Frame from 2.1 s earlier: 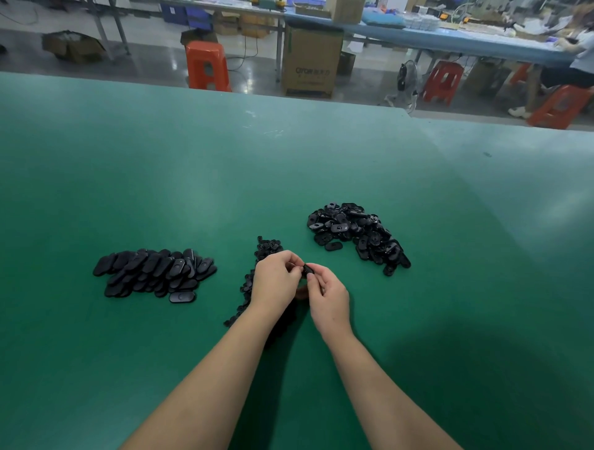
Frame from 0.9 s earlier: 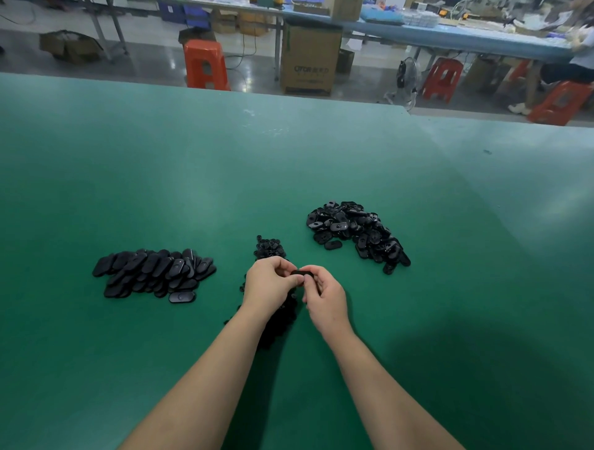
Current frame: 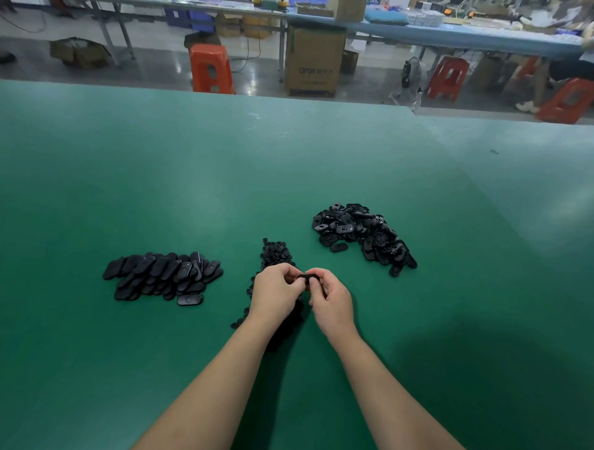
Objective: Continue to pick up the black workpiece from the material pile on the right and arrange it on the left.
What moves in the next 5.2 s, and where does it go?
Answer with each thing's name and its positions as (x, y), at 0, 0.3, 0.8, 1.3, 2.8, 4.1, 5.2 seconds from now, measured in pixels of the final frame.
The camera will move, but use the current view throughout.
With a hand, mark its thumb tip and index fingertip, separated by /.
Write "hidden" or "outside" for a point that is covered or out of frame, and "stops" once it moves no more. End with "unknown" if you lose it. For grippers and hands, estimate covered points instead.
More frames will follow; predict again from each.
black oval plastic workpiece: (308, 276) (309, 276) (288, 269) (172, 263) hidden hidden hidden
black oval plastic workpiece: (339, 248) (339, 248) (339, 248) (339, 248) (339, 248) (319, 268) (315, 274)
left hand: (302, 280)/(304, 280) (301, 278)/(304, 277) (283, 275)/(283, 266) (172, 265)/(169, 256) (246, 277)/(250, 274) (241, 277)/(245, 273) (306, 277)/(310, 277)
right hand: (312, 281)/(304, 276) (311, 280)/(306, 276) (313, 274)/(309, 273) (312, 275)/(306, 280) (318, 273)/(311, 272) (329, 269)/(328, 267) (319, 282)/(311, 274)

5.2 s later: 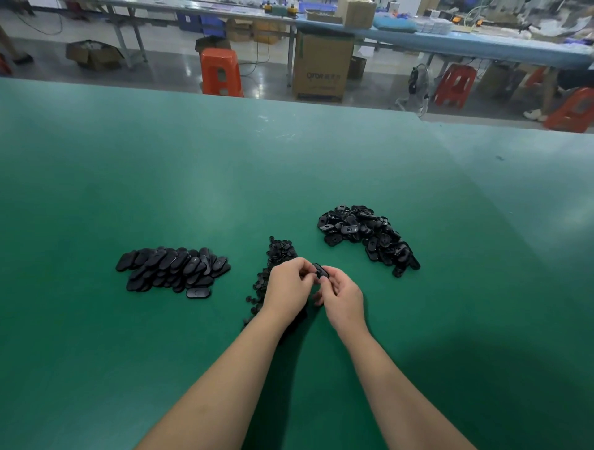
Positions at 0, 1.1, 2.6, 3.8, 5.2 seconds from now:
left hand: (310, 274)/(315, 274) (312, 271)/(312, 267) (313, 270)/(317, 270) (238, 275)/(241, 275) (242, 277)/(245, 271)
right hand: (323, 280)/(316, 271) (321, 280)/(313, 275) (325, 276)/(321, 274) (324, 274)/(317, 280) (359, 274)/(363, 262)

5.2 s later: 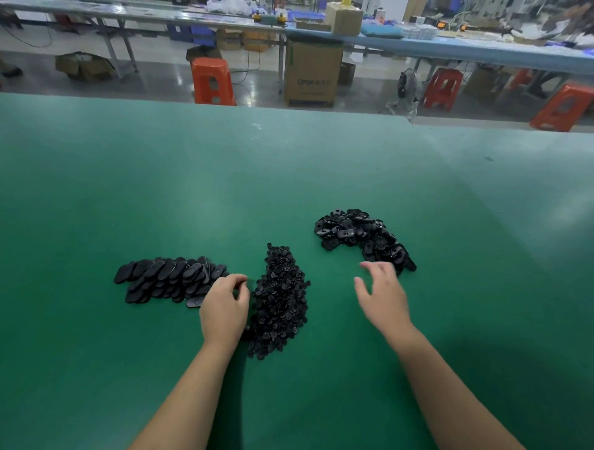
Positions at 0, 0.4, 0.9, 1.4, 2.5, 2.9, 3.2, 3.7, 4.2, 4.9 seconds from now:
black oval plastic workpiece: hidden (381, 281) (355, 289) (342, 284) (334, 280) (330, 280) (326, 281) stops
left hand: (241, 284)/(244, 278) (242, 285)/(245, 279) (241, 284)/(245, 278) (239, 284)/(243, 277) (240, 284)/(244, 277) (241, 284)/(244, 277) (240, 283)/(241, 275) (249, 280)/(253, 276) (316, 280)/(320, 281) (321, 278)/(317, 266)
right hand: (357, 277)/(361, 265) (366, 295)/(370, 284) (348, 291)/(354, 276) (350, 289)/(344, 285) (332, 283)/(329, 269) (328, 283)/(325, 264) (324, 282)/(326, 278) (331, 281)/(321, 279) (328, 286)/(320, 275) (329, 288)/(318, 279)

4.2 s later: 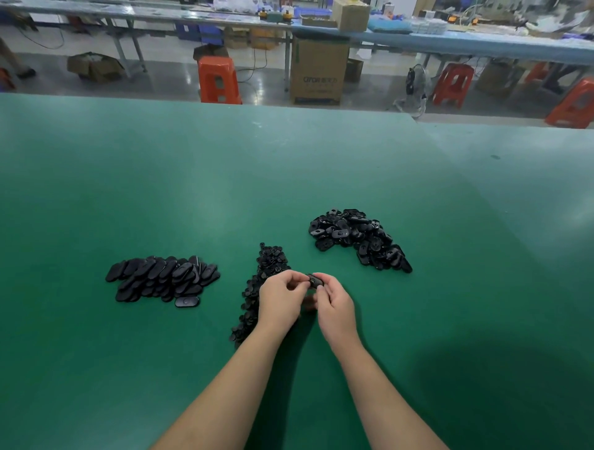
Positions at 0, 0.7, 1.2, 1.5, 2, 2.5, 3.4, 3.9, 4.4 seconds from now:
black oval plastic workpiece: (316, 280) (313, 280) (315, 283) (315, 285) (316, 285) (287, 281) (197, 292) stops
left hand: (306, 282)/(309, 282) (311, 280)/(307, 267) (312, 288)/(308, 288) (307, 288)/(307, 291) (309, 287)/(308, 289) (283, 281)/(281, 274) (240, 291)/(244, 282) (240, 291)/(245, 287) (238, 293)/(239, 294)
right hand: (319, 288)/(310, 276) (319, 290)/(308, 281) (320, 286)/(311, 285) (318, 287)/(309, 287) (317, 288)/(311, 285) (318, 284)/(312, 279) (311, 287)/(304, 288) stops

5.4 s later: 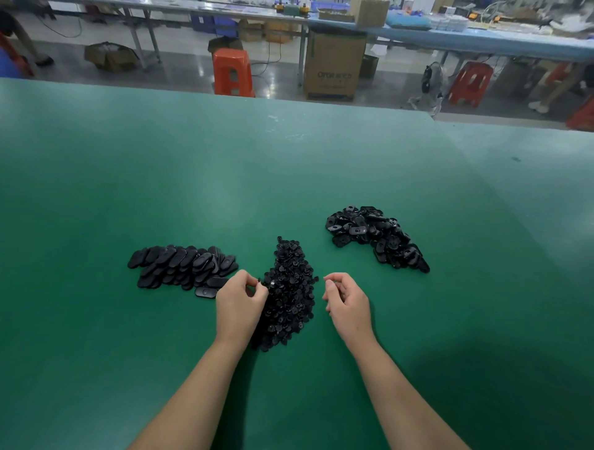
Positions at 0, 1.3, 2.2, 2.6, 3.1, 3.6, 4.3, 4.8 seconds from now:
black oval plastic workpiece: hidden (331, 225) (327, 281) stops
left hand: (259, 287)/(255, 294) (262, 283)/(264, 276) (263, 280)/(268, 278) (262, 280)/(267, 281) (269, 270)/(271, 269) (317, 275)/(321, 277) (321, 276)/(324, 278) (322, 276)/(325, 280)
right hand: (328, 283)/(322, 285) (331, 235)/(333, 228) (339, 282)/(332, 283) (336, 283)/(328, 280) (332, 287)/(329, 278) stops

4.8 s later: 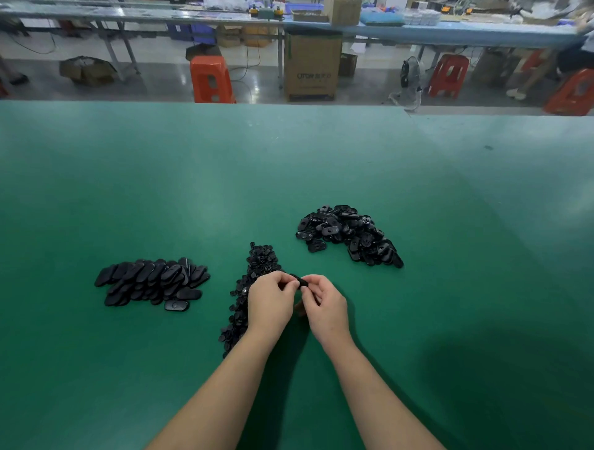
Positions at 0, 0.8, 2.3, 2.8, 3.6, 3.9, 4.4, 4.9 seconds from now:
black oval plastic workpiece: (299, 281) (305, 284) (299, 285) (171, 268) hidden hidden hidden hidden
black oval plastic workpiece: (316, 245) (316, 245) (316, 245) (316, 245) (316, 245) (316, 245) (316, 245) (314, 264)
left hand: (293, 280)/(296, 283) (301, 285)/(297, 284) (295, 286)/(300, 275) (164, 274)/(158, 266) (232, 289)/(234, 288) (231, 288)/(230, 294) (224, 281)/(223, 293) (223, 281)/(223, 293)
right hand: (304, 290)/(301, 282) (305, 288)/(302, 283) (307, 285)/(301, 282) (308, 285)/(301, 283) (306, 287)/(299, 286) (305, 287)/(297, 287) (314, 262)/(316, 246) (318, 269)/(319, 266)

